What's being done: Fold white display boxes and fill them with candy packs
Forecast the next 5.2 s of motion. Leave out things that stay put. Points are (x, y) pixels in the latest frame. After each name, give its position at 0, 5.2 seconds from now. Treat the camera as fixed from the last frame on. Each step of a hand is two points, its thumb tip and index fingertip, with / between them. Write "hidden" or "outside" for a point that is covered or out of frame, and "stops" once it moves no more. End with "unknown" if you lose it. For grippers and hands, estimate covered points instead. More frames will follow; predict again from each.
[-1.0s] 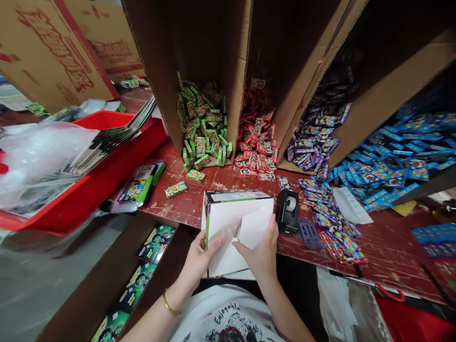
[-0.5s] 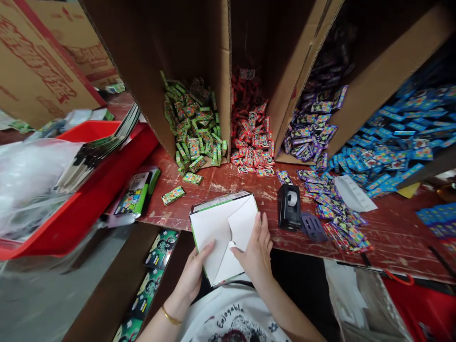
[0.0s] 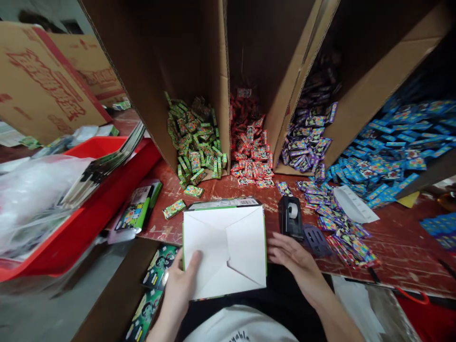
right hand: (272, 255)/(269, 241) outside

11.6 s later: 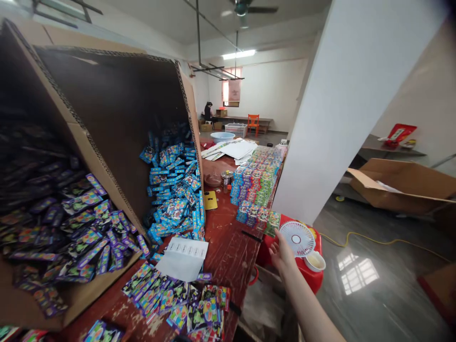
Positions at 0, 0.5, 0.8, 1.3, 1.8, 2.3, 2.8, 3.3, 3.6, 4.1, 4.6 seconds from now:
small stack of multicolored candy packs: (258, 219) (230, 297) outside hidden hidden hidden hidden hidden hidden hidden hidden

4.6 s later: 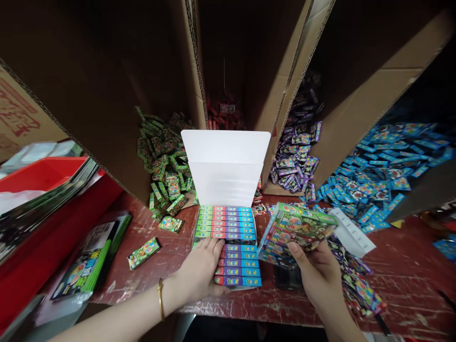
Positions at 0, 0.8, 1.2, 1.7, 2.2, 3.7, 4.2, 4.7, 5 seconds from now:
white display box with green printed lid: (226, 207) (226, 207) (226, 207) (226, 207) (224, 223) (237, 263) (233, 222) stops
large stack of multicolored candy packs: (226, 222) (226, 222) (226, 222) (226, 222) (223, 232) hidden hidden hidden hidden
small stack of multicolored candy packs: (228, 270) (228, 273) (227, 274) (218, 272) (224, 285) hidden hidden hidden hidden
multicolored candy pack with green end: (296, 235) (219, 217) (219, 232) (220, 247) (224, 257) hidden hidden hidden hidden
left hand: (224, 290)/(225, 246) (224, 301)/(221, 256) (223, 300)/(218, 258) (203, 231)/(192, 220) (196, 225)/(194, 214) unknown
right hand: (292, 244)/(295, 230) (227, 226)/(227, 224) (233, 235)/(225, 224) (234, 256)/(231, 233) (247, 232)/(255, 216) (266, 299)/(270, 231) (316, 258)/(308, 255) (308, 275)/(298, 277) (305, 301)/(298, 305)

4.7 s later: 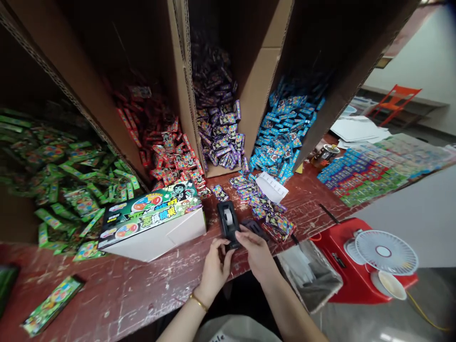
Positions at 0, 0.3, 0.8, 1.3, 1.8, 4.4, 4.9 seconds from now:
white display box with green printed lid: (153, 223) (153, 223) (153, 223) (149, 226) (160, 222) outside hidden
left hand: (230, 252)/(227, 245) (231, 252)/(237, 242) (159, 258)/(160, 237) (140, 250)/(137, 230) (139, 250)/(139, 231) unknown
right hand: (239, 238)/(235, 243) (241, 258)/(240, 264) (213, 233)/(199, 242) (152, 213)/(129, 214) (146, 209)/(151, 188) outside unknown

